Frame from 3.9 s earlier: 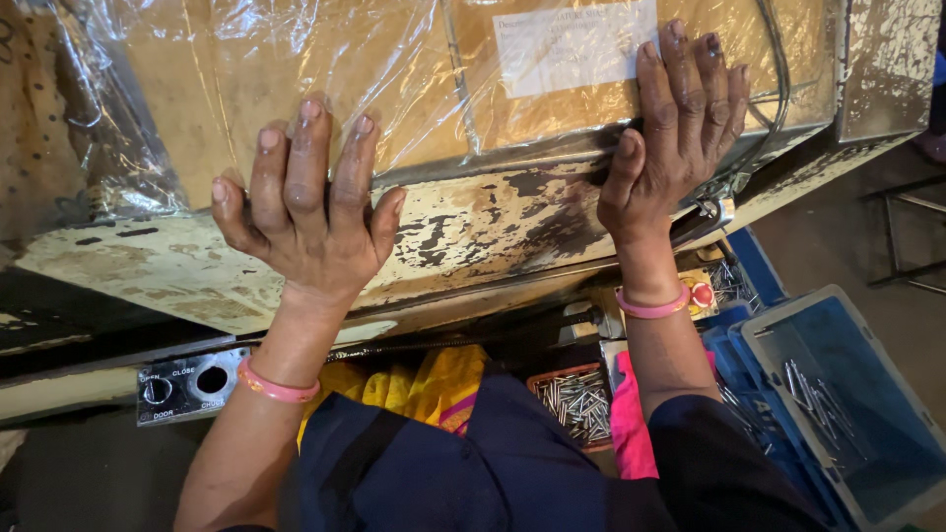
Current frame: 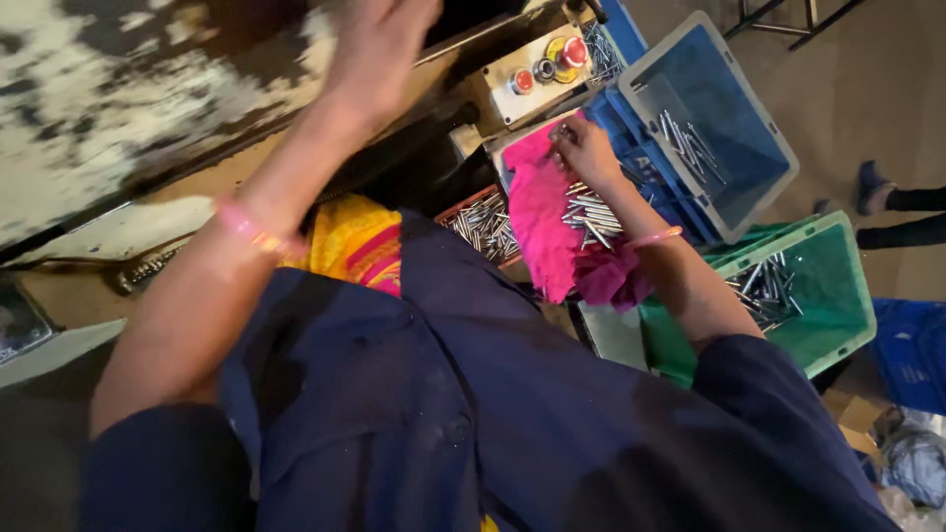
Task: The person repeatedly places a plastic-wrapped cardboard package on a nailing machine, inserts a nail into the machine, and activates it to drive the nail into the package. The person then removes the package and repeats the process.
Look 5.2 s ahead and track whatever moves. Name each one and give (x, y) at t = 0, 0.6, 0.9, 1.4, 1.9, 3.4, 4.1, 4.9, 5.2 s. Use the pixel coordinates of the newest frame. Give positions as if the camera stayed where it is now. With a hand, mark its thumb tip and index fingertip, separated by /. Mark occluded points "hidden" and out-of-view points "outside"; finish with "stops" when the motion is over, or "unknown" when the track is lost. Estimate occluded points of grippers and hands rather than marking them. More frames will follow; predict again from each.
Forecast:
slim metal pin: (565, 136) (454, 9) outside outside outside outside hidden hidden hidden
right hand: (558, 137)/(558, 138) outside outside outside outside outside outside outside outside

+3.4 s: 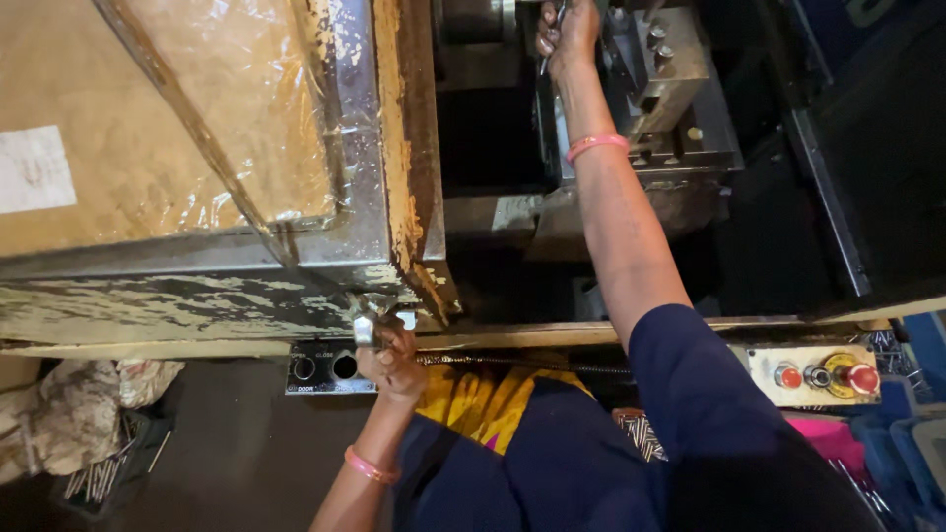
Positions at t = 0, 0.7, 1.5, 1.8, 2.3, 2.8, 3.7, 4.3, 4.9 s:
sliding machine door with plastic-wrapped cardboard cover: (177, 207) (192, 217) (255, 245) (221, 254) (221, 254) (221, 254) (213, 219) (374, 243) (525, 293)
black rotary switch knob: (303, 368) (303, 368) hidden hidden (300, 390) (290, 374) (343, 362) stops
left hand: (369, 323)/(373, 315) (388, 352)/(401, 345) (424, 319)/(432, 297) (350, 301)/(346, 301) (302, 396)/(296, 393) (289, 371)/(300, 386) (378, 333)/(358, 294) (453, 320)/(419, 280) (619, 302)/(609, 249)
right hand: outside/(557, 5) outside/(538, 6) (493, 49)/(493, 73) (508, 56)/(511, 80) (578, 41)/(580, 62) (553, 20)/(554, 40) (511, 84)/(523, 82) (677, 278)/(676, 274) outside

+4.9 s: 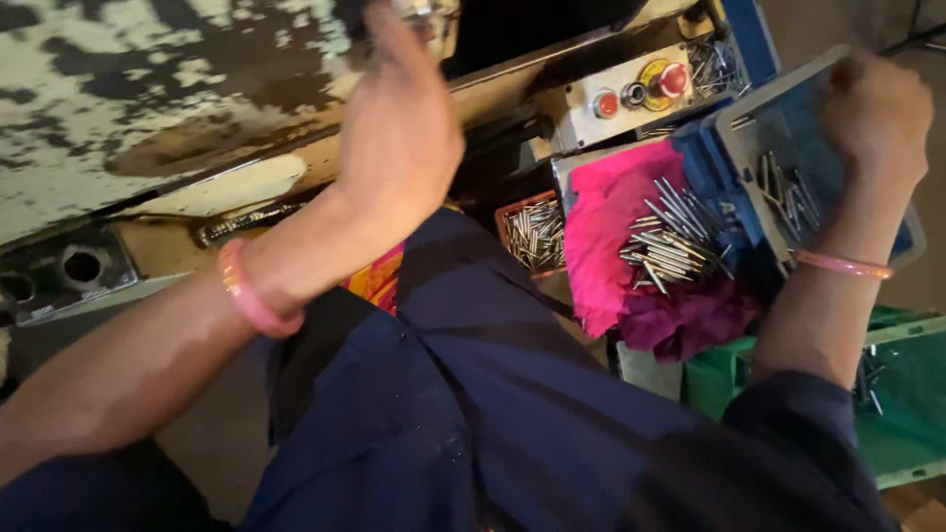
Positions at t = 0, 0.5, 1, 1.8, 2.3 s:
sliding machine door with plastic-wrapped cardboard cover: (177, 81) (337, 33) hidden hidden hidden
left hand: (426, 99)/(382, 10) outside outside outside outside
right hand: (836, 92)/(836, 85) (658, 157)/(648, 102) (688, 82)/(675, 17) outside outside

